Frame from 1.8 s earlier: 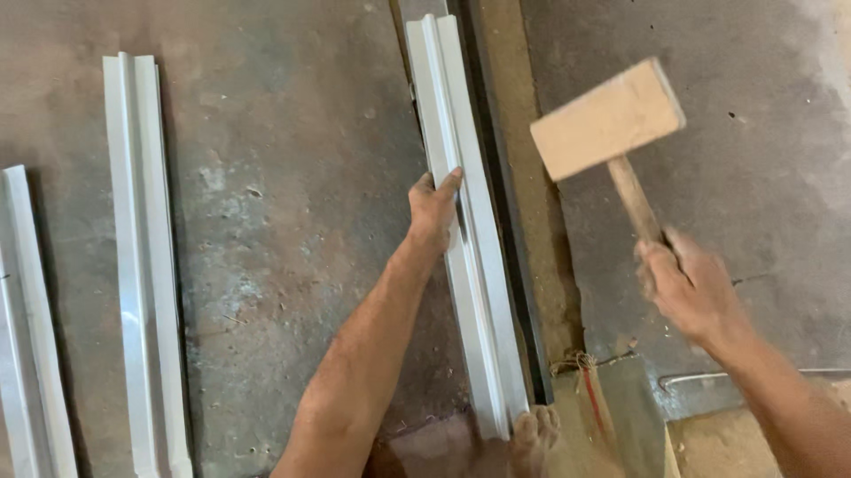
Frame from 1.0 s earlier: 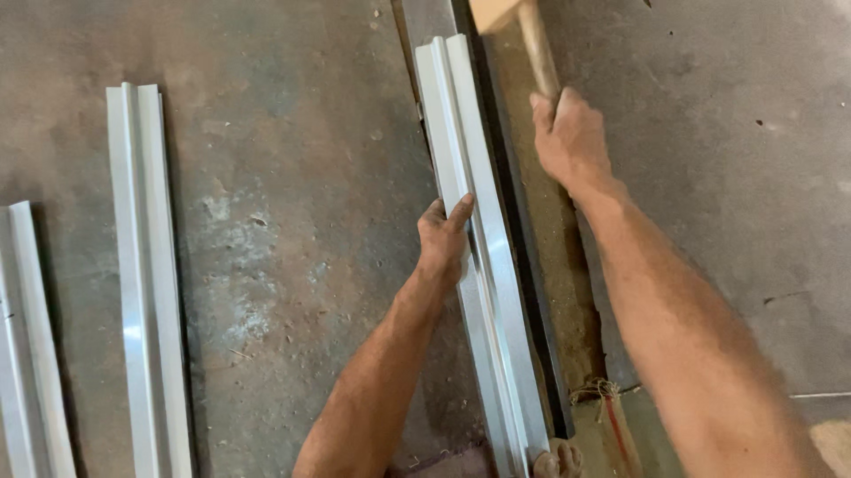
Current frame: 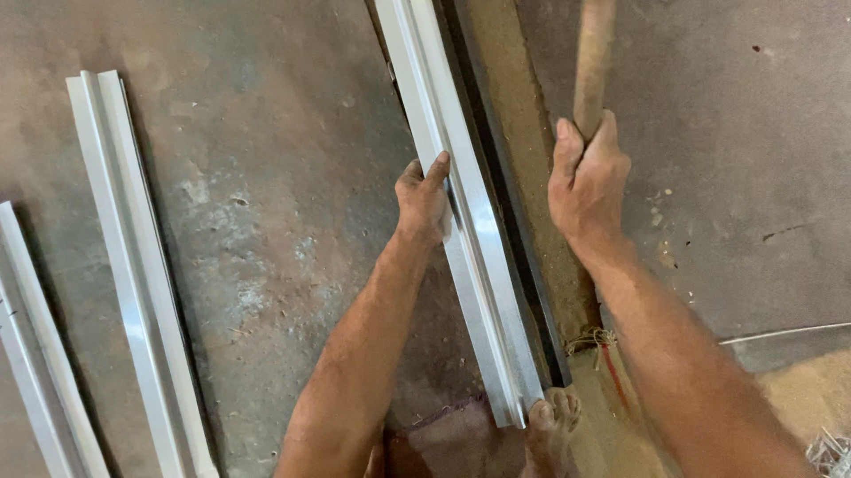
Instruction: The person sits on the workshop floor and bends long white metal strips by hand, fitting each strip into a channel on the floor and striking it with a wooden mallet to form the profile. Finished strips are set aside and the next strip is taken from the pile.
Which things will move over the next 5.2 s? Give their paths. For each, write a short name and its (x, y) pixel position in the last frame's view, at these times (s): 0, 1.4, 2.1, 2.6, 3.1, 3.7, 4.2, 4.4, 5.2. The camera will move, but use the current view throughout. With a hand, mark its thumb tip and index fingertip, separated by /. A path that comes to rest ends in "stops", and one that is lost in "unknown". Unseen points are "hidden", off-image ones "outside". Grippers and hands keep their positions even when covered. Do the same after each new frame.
wooden mallet: (596, 40) (741, 121) (642, 148) (549, 227) (701, 327) (668, 372) (666, 449) (587, 336) (494, 112)
long white ribbed metal strip: (459, 199) (448, 180) (438, 186) (437, 192) (436, 201) (445, 221) (439, 233) (439, 239) (438, 190)
left hand: (444, 156)/(447, 158) (437, 146)/(420, 152) (430, 147)/(429, 151) (435, 141)/(425, 146) (427, 146)/(414, 151) (427, 151)/(429, 148) (421, 159)/(416, 150) (420, 157)/(413, 149) (429, 146)/(427, 150)
right hand: (559, 129)/(562, 137) (708, 259)/(701, 265) (600, 270)/(596, 276) (582, 326)/(601, 335) (628, 384)/(640, 369) (627, 451)/(631, 450) (630, 455)/(641, 440) (613, 444)/(635, 433) (544, 209)/(557, 215)

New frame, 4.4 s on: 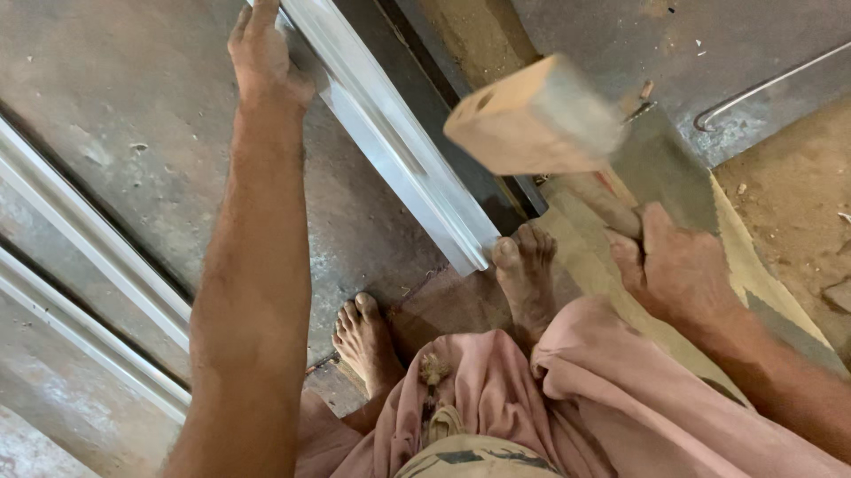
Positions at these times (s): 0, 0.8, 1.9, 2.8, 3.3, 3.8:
wooden mallet: (558, 139) outside (558, 167) (601, 59) stops
long white ribbed metal strip: (359, 93) (327, 30) (326, 60) (353, 190) outside (282, 29)
left hand: outside outside outside (321, 183)/(273, 140) outside (381, 67)/outside
right hand: (609, 248)/(636, 229) outside (622, 245)/(646, 234) (461, 259)/(447, 231) (436, 233)/(452, 191) (447, 180)/(470, 179)

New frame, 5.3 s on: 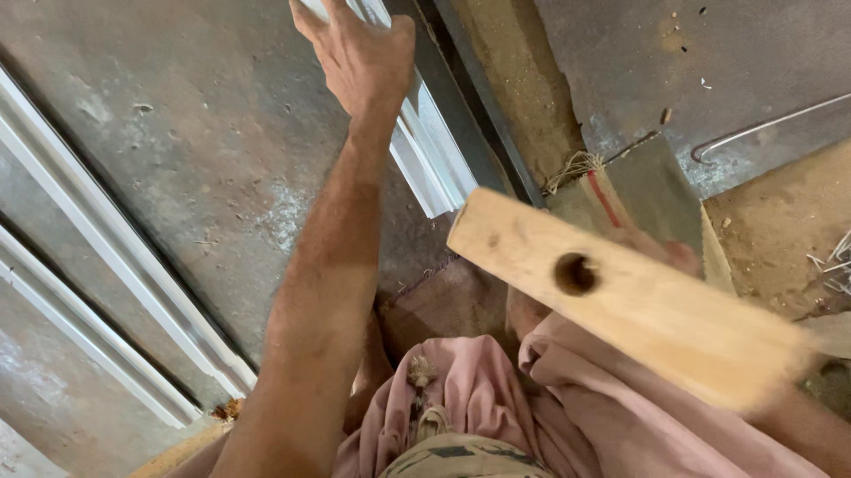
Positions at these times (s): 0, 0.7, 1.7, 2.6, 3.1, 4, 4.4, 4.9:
wooden mallet: (618, 292) (563, 237) (621, 181) outside outside outside outside outside
long white ribbed metal strip: (386, 73) (376, 45) (338, 23) (381, 28) (381, 20) (387, 19) (386, 22) (381, 17)
left hand: (395, 29)/outside (393, 26)/outside (355, 34)/(338, 53) outside outside outside outside outside
right hand: (576, 239)/(592, 213) (589, 250)/(609, 227) (685, 213)/(703, 220) outside outside outside outside outside

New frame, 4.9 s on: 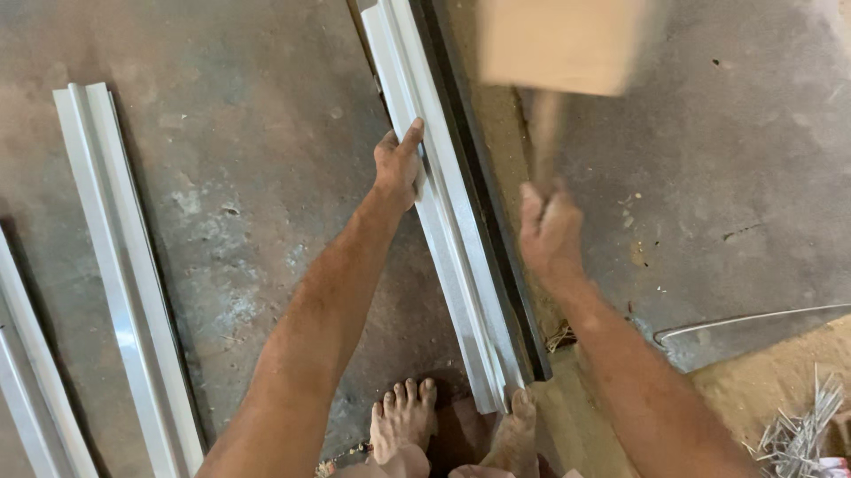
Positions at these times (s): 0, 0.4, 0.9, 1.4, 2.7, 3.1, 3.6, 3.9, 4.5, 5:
wooden mallet: (553, 73) (511, 111) (664, 164) (550, 181) (526, 312) (555, 327) (598, 449) (600, 299) (603, 276) (603, 276)
long white ribbed metal strip: (441, 197) (436, 196) (433, 197) (428, 197) (435, 221) (438, 224) (436, 234) (427, 228) (268, 226) outside
left hand: (421, 120)/(422, 126) (418, 120)/(418, 128) (415, 122)/(413, 132) (432, 131)/(400, 131) (471, 229)/(411, 223) (468, 228)/(408, 221) (462, 227)/(414, 221) (448, 219)/(412, 215) (340, 321)/(264, 282) outside
right hand: (531, 187)/(535, 204) (535, 215)/(541, 228) (570, 251)/(562, 252) (557, 301)/(565, 305) (585, 411)/(601, 403) (582, 442)/(606, 443) outside/(616, 469) (600, 403)/(614, 412) (337, 367)/(353, 379) (371, 404)/(385, 367)

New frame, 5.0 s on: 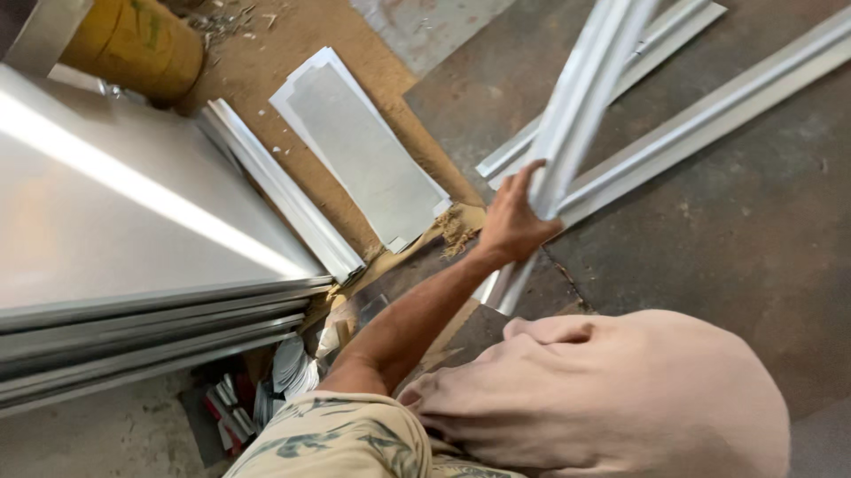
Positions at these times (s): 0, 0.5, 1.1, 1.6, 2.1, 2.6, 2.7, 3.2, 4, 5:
long white ribbed metal strip: (574, 113) (272, 185) (298, 201) (298, 201) (298, 201) (298, 201) (298, 201) hidden hidden hidden
long white ribbed metal strip: (691, 122) (691, 122) (691, 122) (691, 122) (691, 122) (670, 153) (682, 150) outside outside outside
left hand: (553, 229)/(539, 162) (322, 205)/(285, 189) (362, 203)/(329, 182) (599, 230)/(602, 172) (595, 230)/(603, 170) (600, 222)/(597, 160) (626, 210)/(607, 170) outside outside outside
right hand: (709, 365)/(728, 369) (548, 346)/(565, 344) (579, 379)/(596, 379) (617, 439)/(630, 440) (616, 454)/(625, 455) (608, 445)/(615, 445) (609, 445)/(616, 444) outside outside outside

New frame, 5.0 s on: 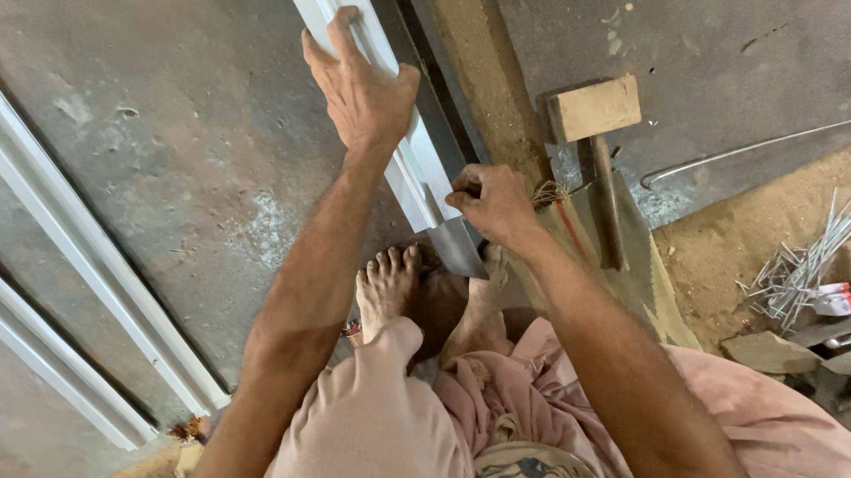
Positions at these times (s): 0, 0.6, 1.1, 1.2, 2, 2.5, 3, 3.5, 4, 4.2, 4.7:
wooden mallet: (596, 126) (590, 127) (492, 176) (550, 154) (515, 227) (502, 156) (539, 113) outside outside outside outside
long white ribbed metal strip: (372, 73) (369, 70) (376, 76) (370, 61) (359, 48) (382, 96) (350, 58) (366, 51) stops
left hand: (399, 74)/(348, 13) (405, 66)/(354, 14) (402, 65)/(337, 11) (402, 65)/(348, 13) (401, 64)/(352, 13) (426, 123)/(384, 79) (351, 40)/(337, 38) outside stops
right hand: (448, 199)/(455, 191) (594, 212)/(616, 204) (534, 264)/(558, 263) (546, 256)/(570, 249) (559, 263)/(577, 246) (533, 228)/(557, 230) (554, 197)/(564, 201) (493, 66)/(507, 68) outside outside outside

